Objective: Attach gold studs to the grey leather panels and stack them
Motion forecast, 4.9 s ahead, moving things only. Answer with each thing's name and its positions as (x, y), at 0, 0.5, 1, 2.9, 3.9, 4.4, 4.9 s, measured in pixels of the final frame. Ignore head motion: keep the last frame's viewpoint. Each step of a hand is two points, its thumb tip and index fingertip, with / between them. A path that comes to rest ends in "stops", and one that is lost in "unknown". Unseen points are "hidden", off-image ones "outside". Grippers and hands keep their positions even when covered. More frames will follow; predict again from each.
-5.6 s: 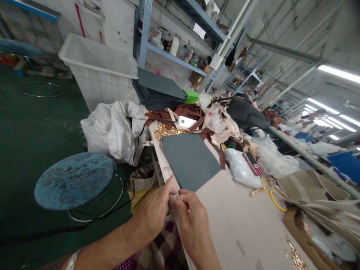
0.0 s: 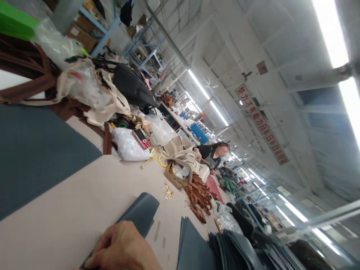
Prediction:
grey leather panel: (137, 216) (165, 247) outside hidden (201, 260) stops
grey leather panel: (38, 156) (38, 156) (38, 156) outside outside (122, 253) (120, 246)

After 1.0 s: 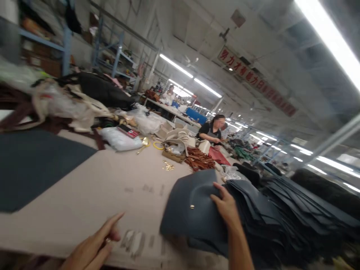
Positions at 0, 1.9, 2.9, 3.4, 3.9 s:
grey leather panel: (194, 208) hidden (198, 197) stops
grey leather panel: (37, 165) outside (26, 230) (123, 195) (125, 197)
left hand: (112, 236)/(122, 216) outside (0, 266)/(22, 258) (84, 239)/(112, 207) (81, 249)/(111, 212)
right hand: (215, 198)/(214, 185) (46, 197)/(32, 207) (41, 230)/(44, 232) (132, 189)/(129, 192) (165, 169)/(162, 171)

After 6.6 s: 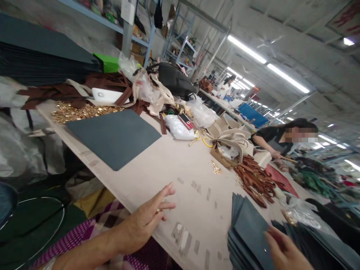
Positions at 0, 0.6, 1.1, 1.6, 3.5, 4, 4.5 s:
grey leather panel: (254, 234) (251, 217) stops
grey leather panel: (115, 137) (115, 137) (112, 135) (113, 172) (146, 188) (173, 193) (175, 192)
gold stud: (265, 250) hidden hidden hidden (259, 242) (259, 242) hidden
left hand: (156, 211)/(166, 185) (146, 211)/(159, 183) (121, 156)/(122, 155) (110, 217)/(108, 232) unknown
right hand: (262, 235)/(264, 231) (153, 207)/(145, 213) unknown

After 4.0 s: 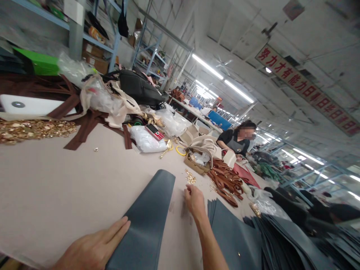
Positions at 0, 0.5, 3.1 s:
grey leather panel: (143, 224) (144, 222) (239, 253)
right hand: (186, 192)/(183, 188) (192, 184)/(189, 185) outside

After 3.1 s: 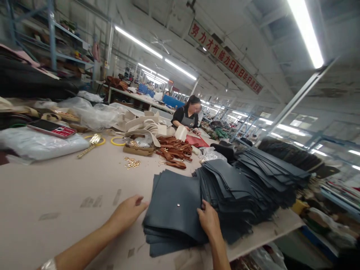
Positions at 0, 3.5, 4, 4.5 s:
grey leather panel: (176, 202) (150, 228) (164, 219) (162, 219)
stack of grey leather panels: (173, 224) (148, 234) (164, 227) (158, 234)
gold stud: (178, 204) (151, 238) (167, 228) (166, 223)
right hand: (201, 209)/(203, 200) (189, 203)/(189, 197) (192, 198)/(191, 193) (193, 223)/(195, 219)

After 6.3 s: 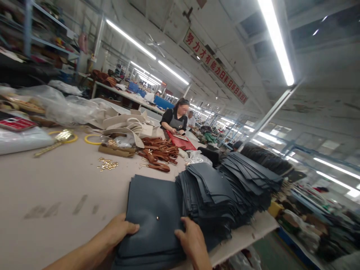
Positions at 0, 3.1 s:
stack of grey leather panels: (153, 225) (202, 190)
right hand: (180, 231)/(181, 217) (232, 191)/(230, 198)

